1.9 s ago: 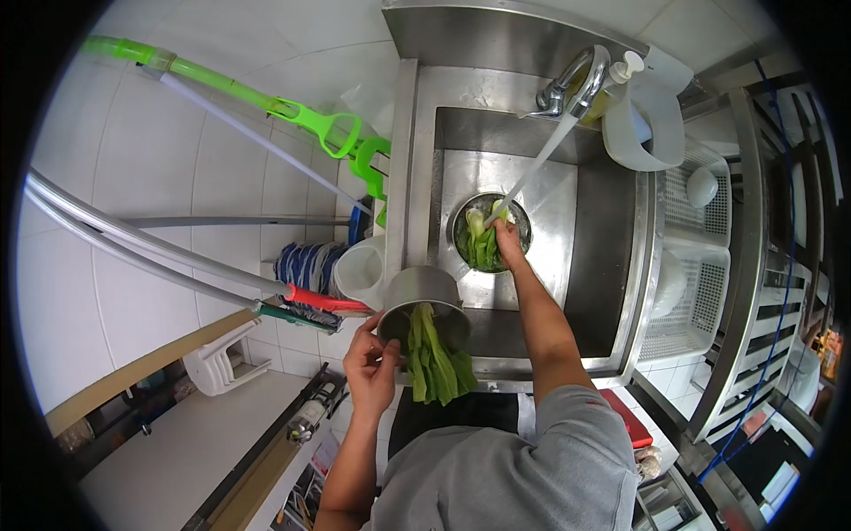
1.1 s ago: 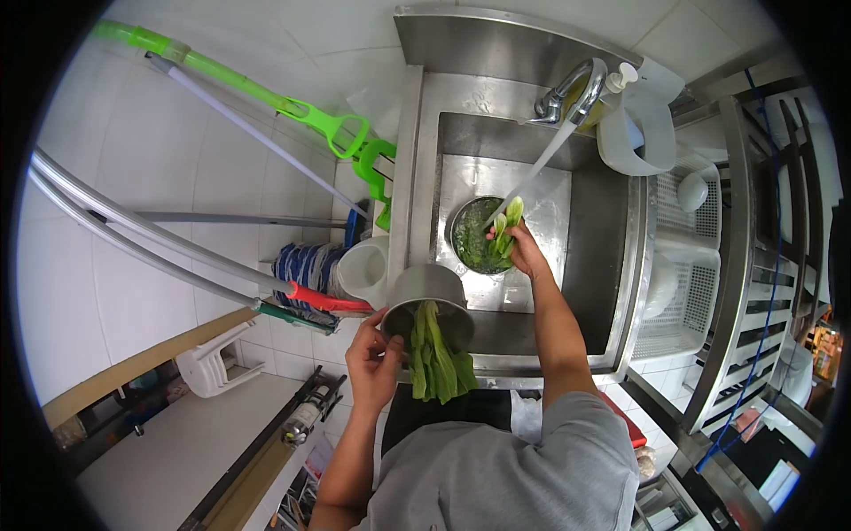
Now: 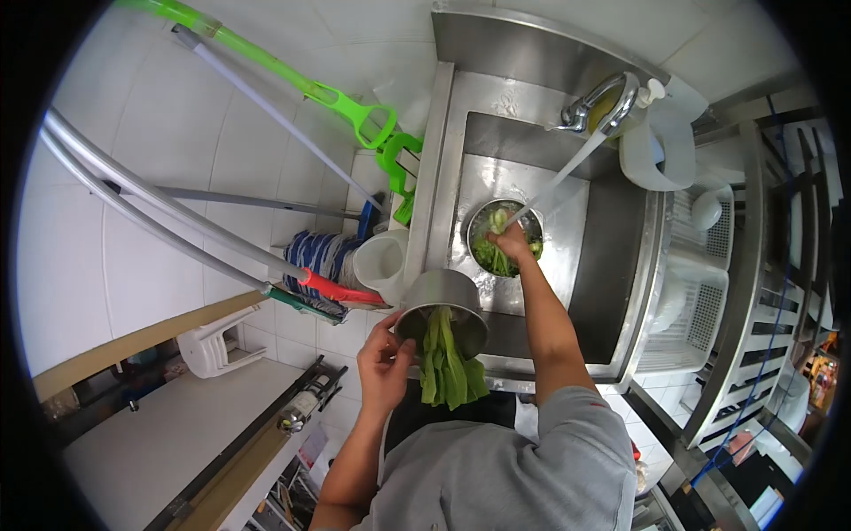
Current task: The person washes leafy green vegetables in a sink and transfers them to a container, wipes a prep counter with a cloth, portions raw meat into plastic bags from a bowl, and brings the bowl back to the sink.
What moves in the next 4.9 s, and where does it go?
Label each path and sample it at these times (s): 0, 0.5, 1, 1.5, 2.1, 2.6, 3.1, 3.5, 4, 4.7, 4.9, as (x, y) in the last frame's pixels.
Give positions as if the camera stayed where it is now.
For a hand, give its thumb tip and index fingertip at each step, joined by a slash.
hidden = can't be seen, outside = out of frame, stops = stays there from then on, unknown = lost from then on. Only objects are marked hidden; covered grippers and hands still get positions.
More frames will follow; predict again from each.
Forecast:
steel pot: (441, 312) (465, 289) (505, 272) (529, 284) (478, 299) (452, 316) (441, 322) (421, 314) (435, 311) (452, 321) (435, 319)
bunch of leafy greens: (448, 361) (472, 338) (501, 316) (532, 320) (494, 336) (472, 358) (460, 365) (449, 366) (460, 364) (468, 381) (457, 375)
bunch of leafy greens: (501, 239) (524, 225) (579, 273) (545, 303) (510, 309) (491, 332) (483, 337) (470, 335) (485, 329) (503, 356) (491, 349)
bunch of leafy greens: hidden hidden hidden hidden hidden (506, 219) (523, 239) (507, 226) (507, 237) (521, 225) (524, 226)
left hand: (410, 341)/(401, 351) (431, 316)/(420, 325) (467, 292)/(457, 299) (502, 294)/(494, 295) (459, 325)/(449, 332) (438, 352)/(429, 363) (426, 359)/(419, 370) (405, 359)/(399, 373) (418, 354)/(408, 366) (424, 367)/(412, 381) (413, 365)/(400, 376)
right hand: (486, 235)/(504, 218) (511, 208)/(526, 188) (561, 257)/(579, 234) (547, 297)/(563, 271) (541, 250)/(536, 249) (490, 209)/(510, 211) (522, 213)/(523, 217) (488, 204)/(504, 209) (499, 226)/(503, 209) (517, 205)/(513, 182) (518, 188)/(518, 172)

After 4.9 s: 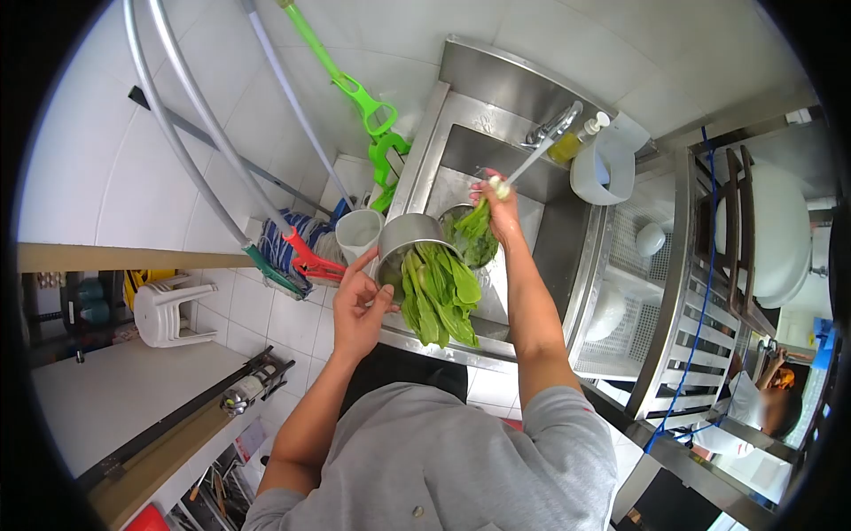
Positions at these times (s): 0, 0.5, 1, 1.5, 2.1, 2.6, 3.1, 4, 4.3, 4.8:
steel pot: (414, 248) (434, 244) (462, 269) (426, 272) (397, 281) (399, 283) (430, 256) (447, 261) (443, 262) (458, 247)
bunch of leafy greens: (424, 300) (444, 286) hidden hidden hidden hidden hidden hidden hidden hidden
bunch of leafy greens: (455, 279) (464, 259) hidden hidden hidden hidden hidden hidden hidden hidden
bunch of leafy greens: (484, 214) (516, 251) (474, 285) hidden hidden hidden hidden hidden hidden hidden
bunch of leafy greens: hidden hidden hidden (472, 238) (473, 237) (482, 237) (484, 222) (494, 200) (495, 195) (529, 214)
left hand: (389, 288)/(377, 296) (414, 267)/(404, 272) (442, 280)/(433, 279) (411, 299)/(404, 302) (382, 313)/(374, 324) (382, 316)/(372, 325) (409, 288)/(398, 296) (423, 284)/(413, 289) (415, 282)/(404, 287) (441, 259)/(430, 261)
right hand: (483, 182)/(485, 172) (504, 235)/(513, 218) (458, 271)/(463, 254) (486, 239)/(490, 244) (486, 220)/(498, 220) (463, 234)/(466, 226) (489, 206)/(493, 209) (493, 187)/(494, 176) (497, 182)/(500, 177) (521, 234)/(529, 202)

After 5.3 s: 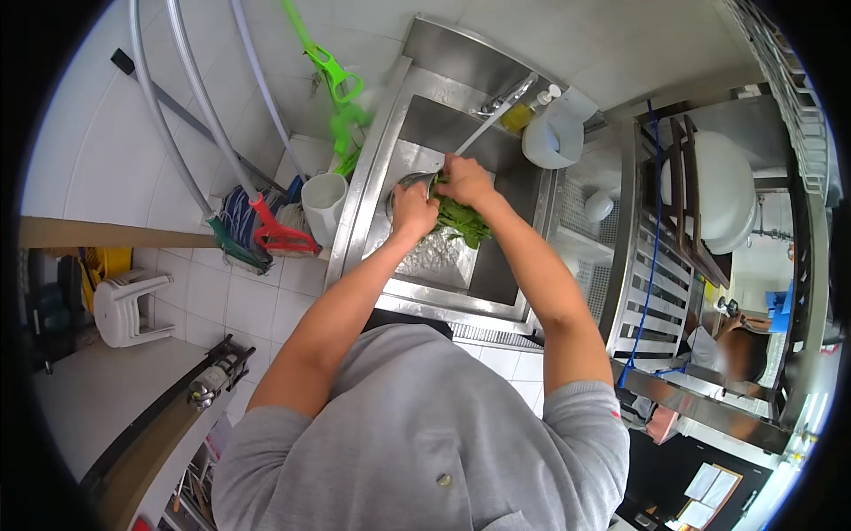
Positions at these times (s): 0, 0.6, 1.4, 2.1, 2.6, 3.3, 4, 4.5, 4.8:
steel pot: (428, 199) (386, 232) (378, 231) (373, 224) (373, 222) (375, 221) (401, 206) (432, 180) (456, 184)
bunch of leafy greens: hidden (433, 201) (432, 212) (434, 201) (446, 171) (436, 208) (460, 149) (496, 151) (489, 161)
left hand: (432, 205)/(422, 206) (366, 255)/(363, 253) (363, 254)/(358, 259) (358, 255)/(353, 262) (359, 255)/(353, 261) (362, 254)/(357, 262) (373, 232)/(366, 233) (410, 187)/(401, 187) (446, 180)/(435, 178)
right hand: (438, 189)/(448, 171) (440, 220)/(435, 216) (401, 196)/(403, 199) (426, 230)/(414, 223) (447, 176)/(440, 158) (425, 221)/(421, 210) (452, 143)/(459, 138) (487, 140)/(503, 129) (479, 164)/(484, 146)

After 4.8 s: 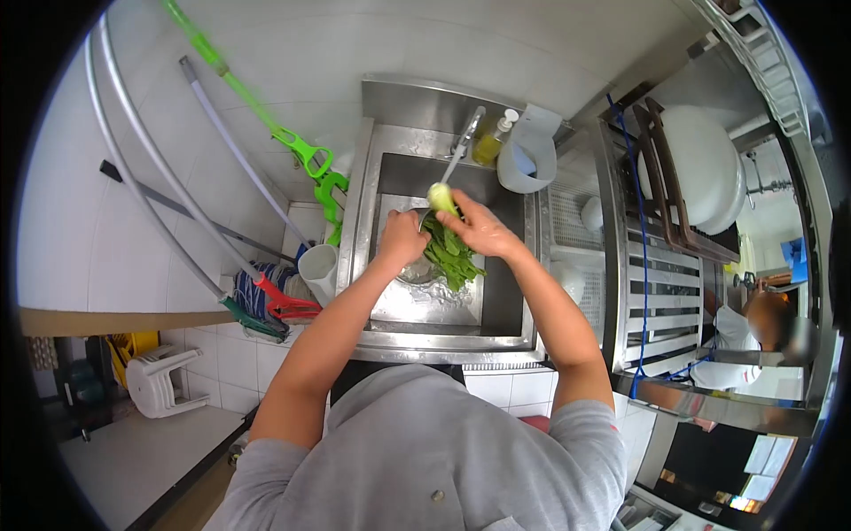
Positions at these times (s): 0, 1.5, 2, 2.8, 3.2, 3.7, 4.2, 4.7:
steel pot: (432, 235) (388, 287) (384, 304) (399, 249) (419, 229) (410, 276) (376, 300) (366, 310)
small piece of leafy greens: hidden (399, 251) (399, 251) (441, 205) (427, 219) hidden hidden hidden
left hand: (421, 233)/(411, 234) (367, 305)/(362, 308) (368, 326)/(365, 326) (383, 263)/(373, 264) (403, 240)/(394, 241) (389, 288)/(381, 288) (360, 324)/(355, 327) (354, 340)/(348, 343)
right hand: (439, 217)/(444, 196) (448, 226)/(440, 220) (401, 241)/(396, 247) (442, 196)/(446, 183) (442, 224)/(425, 205) (412, 276)/(401, 263) (404, 281)/(408, 267) (449, 168)/(450, 156)

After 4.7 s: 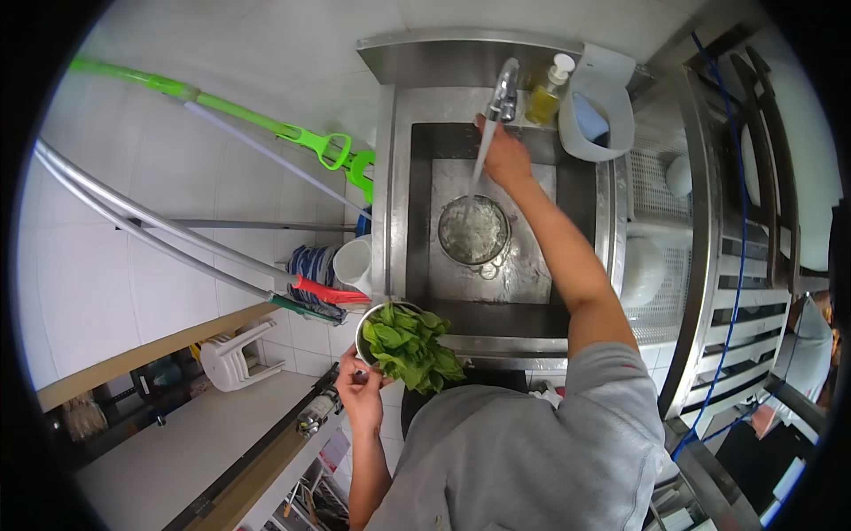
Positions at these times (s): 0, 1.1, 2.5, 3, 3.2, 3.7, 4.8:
steel pot: (390, 332) (374, 301) (406, 284) (445, 290) (452, 277) (461, 218) (482, 206)
steel pot: (473, 230) (465, 243) (519, 493) (486, 482) (497, 483) hidden hidden
chrome faucet lever: (484, 123) hidden (501, 117) (501, 117) (501, 117) (501, 117) (486, 121)
left hand: (377, 366)/(369, 371) (350, 334)/(342, 333) (368, 285)/(361, 286) (417, 298)/(410, 301) (418, 286)/(412, 290) (438, 233)/(429, 234) (459, 203)/(450, 202)
right hand: (490, 139)/(490, 123) (473, 240)/(484, 240) (490, 453)/(489, 457) (485, 454)/(487, 455) (508, 438)/(505, 444) (522, 143)/(530, 122) (486, 144)/(473, 119)

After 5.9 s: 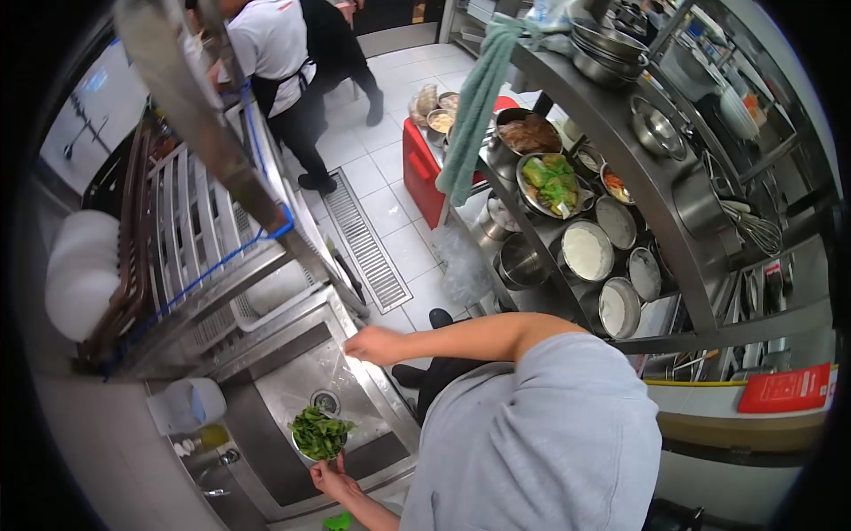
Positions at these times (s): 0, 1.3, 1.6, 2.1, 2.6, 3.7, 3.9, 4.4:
steel pot: (316, 439) (378, 79) (399, 42) (429, 23) (472, 19) (572, 105) (580, 86) (586, 88)
left hand: (319, 458)/(322, 463) (371, 114)/(368, 115) (385, 81)/(381, 80) (402, 50)/(399, 48) (436, 27)/(436, 29) (459, 37)/(457, 36) (505, 37)/(504, 38) (609, 80)/(608, 84)
right hand: (351, 357)/(351, 354) (422, 160)/(417, 162) (401, 99)/(399, 103) (411, 57)/(408, 61) (458, 49)/(456, 48) (561, 150)/(559, 156) (555, 129)/(554, 134) (558, 84)/(554, 88)

